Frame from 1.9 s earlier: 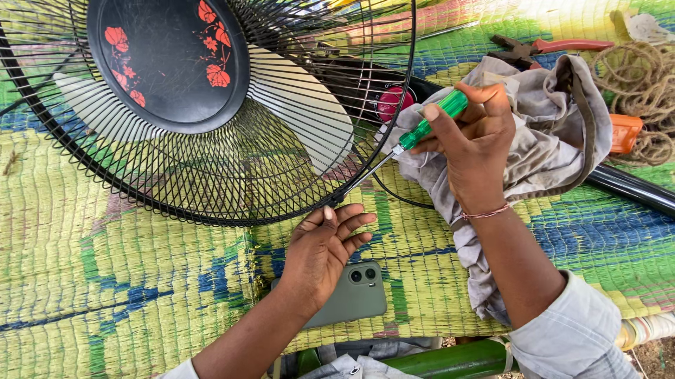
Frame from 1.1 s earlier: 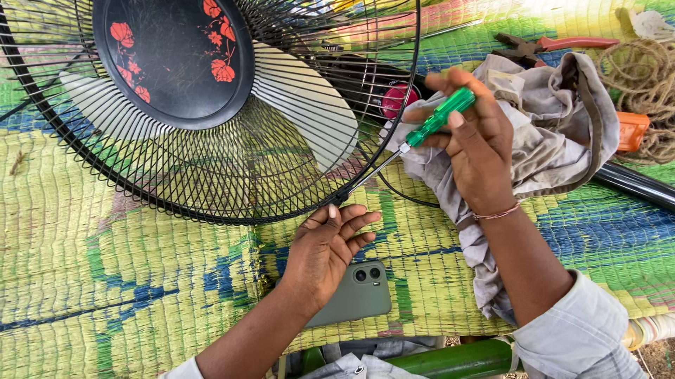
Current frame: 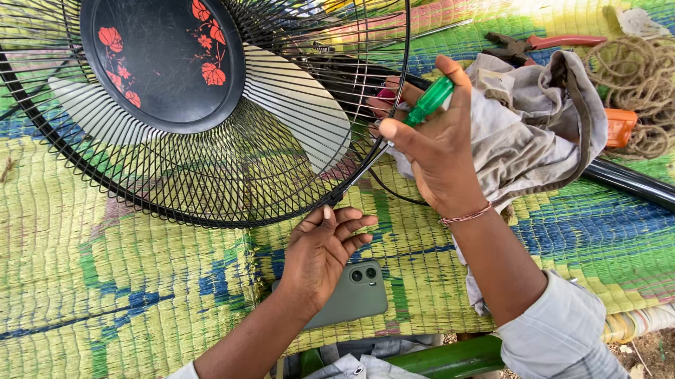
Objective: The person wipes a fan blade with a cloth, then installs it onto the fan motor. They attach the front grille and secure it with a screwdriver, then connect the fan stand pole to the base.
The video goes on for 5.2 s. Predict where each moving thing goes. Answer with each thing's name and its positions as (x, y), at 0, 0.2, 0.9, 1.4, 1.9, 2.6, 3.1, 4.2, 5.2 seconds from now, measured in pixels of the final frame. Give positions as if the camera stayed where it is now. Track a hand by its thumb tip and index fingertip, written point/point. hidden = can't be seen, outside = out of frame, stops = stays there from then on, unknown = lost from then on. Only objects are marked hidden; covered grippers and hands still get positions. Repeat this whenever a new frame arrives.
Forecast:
green-handled screwdriver: (406, 125) (406, 125) (407, 130) (402, 133) (398, 132) (392, 130) (391, 131) (425, 136) (412, 155)
right hand: (387, 132)/(436, 65) (374, 128)/(432, 60) (372, 121)/(433, 71) (396, 113)/(439, 77) (393, 110)/(431, 77) (393, 115)/(426, 82) (391, 115)/(421, 80) (431, 123)/(461, 85) (439, 129)/(441, 134)

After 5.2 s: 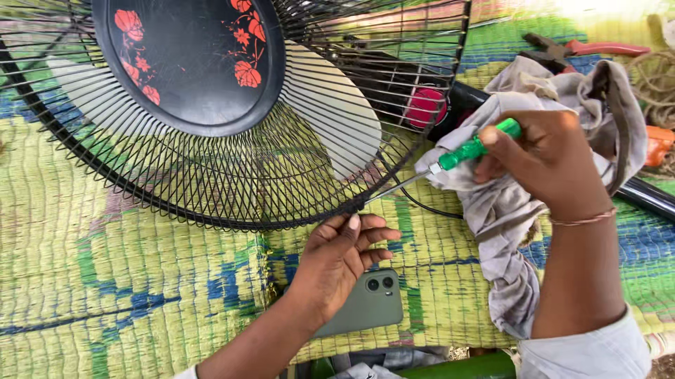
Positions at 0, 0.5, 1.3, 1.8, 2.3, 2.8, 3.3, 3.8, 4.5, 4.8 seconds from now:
green-handled screwdriver: (448, 161) (446, 162) (446, 168) (438, 166) (447, 179) (442, 168) (445, 170) (436, 159) (460, 176) (449, 163)
left hand: (356, 217)/(375, 223) (358, 222)/(371, 230) (359, 221)/(371, 230) (375, 200)/(382, 199) (370, 200)/(379, 197) (369, 199)/(379, 195) (368, 198)/(377, 195) (371, 200)/(383, 198) stops
right hand: (482, 135)/(480, 141) (515, 124)/(485, 116) (503, 131)/(479, 148) (488, 128)/(465, 153) (510, 162)/(493, 141) (501, 117)/(496, 139) (521, 150)/(506, 123) (489, 129)/(482, 116) (502, 163)/(489, 104) (484, 143)/(475, 131)

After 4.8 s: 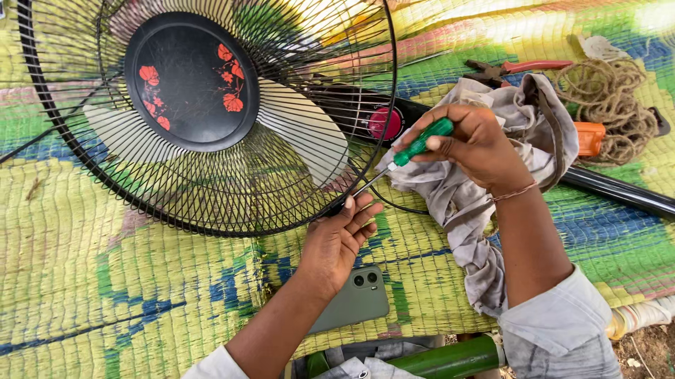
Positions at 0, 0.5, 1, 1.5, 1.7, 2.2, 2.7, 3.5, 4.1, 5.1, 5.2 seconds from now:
green-handled screwdriver: (401, 159) (394, 153) (392, 154) (389, 151) (391, 154) (397, 163) (383, 156) (388, 160) (390, 161) (381, 179) (380, 175)
left hand: (348, 201)/(359, 196) (347, 201)/(360, 198) (346, 201)/(356, 198) (357, 212)/(356, 196) (360, 216)/(358, 198) (361, 224)/(364, 205) (340, 206)/(350, 196) (340, 204)/(350, 196) (342, 205)/(351, 195) (332, 220)/(339, 204) (331, 218)/(340, 206)
right hand: (425, 140)/(417, 132) (417, 124)/(412, 117) (419, 133)/(418, 109) (419, 120)/(418, 101) (430, 122)/(424, 101) (427, 129)/(442, 137) (420, 129)/(410, 102) (407, 130)/(427, 147) (424, 140)/(419, 122) (405, 141)/(425, 162) (404, 138)/(416, 162)

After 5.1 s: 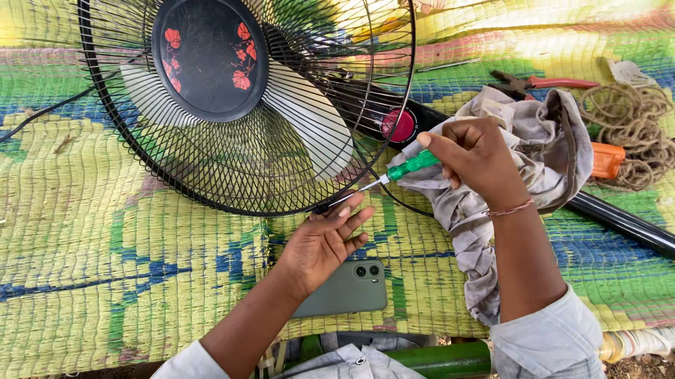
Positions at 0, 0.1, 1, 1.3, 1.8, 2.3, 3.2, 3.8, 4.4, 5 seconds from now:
green-handled screwdriver: (395, 174) (395, 171) (398, 181) (397, 180) (399, 170) (400, 174) (400, 169) (408, 185) (404, 177) (407, 176)
right hand: (424, 138)/(443, 162) (424, 135)/(433, 161) (431, 165)/(435, 163) (427, 163)/(433, 167) (435, 153)/(427, 144) (436, 149)/(443, 161) (439, 154)/(431, 142) (428, 164)/(420, 141) (450, 172)/(442, 149) (444, 148)/(438, 154)

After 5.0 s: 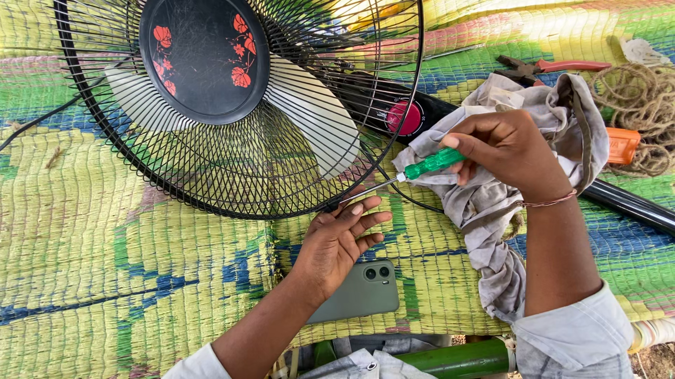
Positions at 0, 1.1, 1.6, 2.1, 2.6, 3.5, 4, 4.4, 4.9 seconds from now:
green-handled screwdriver: (412, 171) (407, 165) (409, 171) (410, 172) (405, 177) (391, 189) (397, 188) (396, 204) (393, 186)
left hand: (357, 208)/(365, 195) (351, 203)/(361, 196) (347, 202)/(358, 193) (348, 202)/(359, 196) (342, 206)/(355, 209) (322, 218)/(331, 213) (314, 215)/(330, 219) (313, 218)/(333, 220) (311, 213)/(337, 216)
right hand: (450, 140)/(444, 146) (454, 149)/(441, 139) (444, 139)/(442, 160) (453, 167)/(444, 144) (430, 188)/(416, 165) (399, 179)/(420, 188) (434, 187)/(400, 170) (410, 205)/(400, 188) (417, 194)/(396, 169)

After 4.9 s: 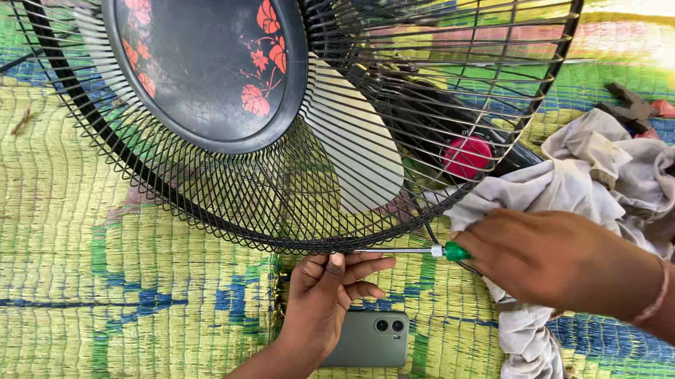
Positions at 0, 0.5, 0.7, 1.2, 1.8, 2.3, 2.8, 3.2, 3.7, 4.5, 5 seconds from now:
green-handled screwdriver: (451, 251) (451, 255) (454, 244) (455, 248) (448, 267) (443, 265) (460, 281) (463, 256) (454, 254) (444, 240) (431, 255)
left hand: (337, 251)/(368, 256) (340, 250)/(370, 259) (340, 247)/(370, 259) (340, 250)/(368, 263) (336, 253)/(370, 267) (332, 247)/(365, 263) (335, 248)/(359, 255) (338, 253)/(362, 256) (340, 253)/(365, 259) (333, 248)/(358, 253) (329, 250)/(349, 247)
right hand: (481, 269)/(463, 231) (459, 247)/(494, 249) (465, 268)/(463, 227) (477, 274)/(468, 237) (445, 288)/(451, 245) (448, 278)/(447, 249) (457, 269)/(462, 260) (503, 254)/(515, 238) (483, 263)/(484, 237) (491, 229)/(447, 224) (452, 265)/(448, 259)

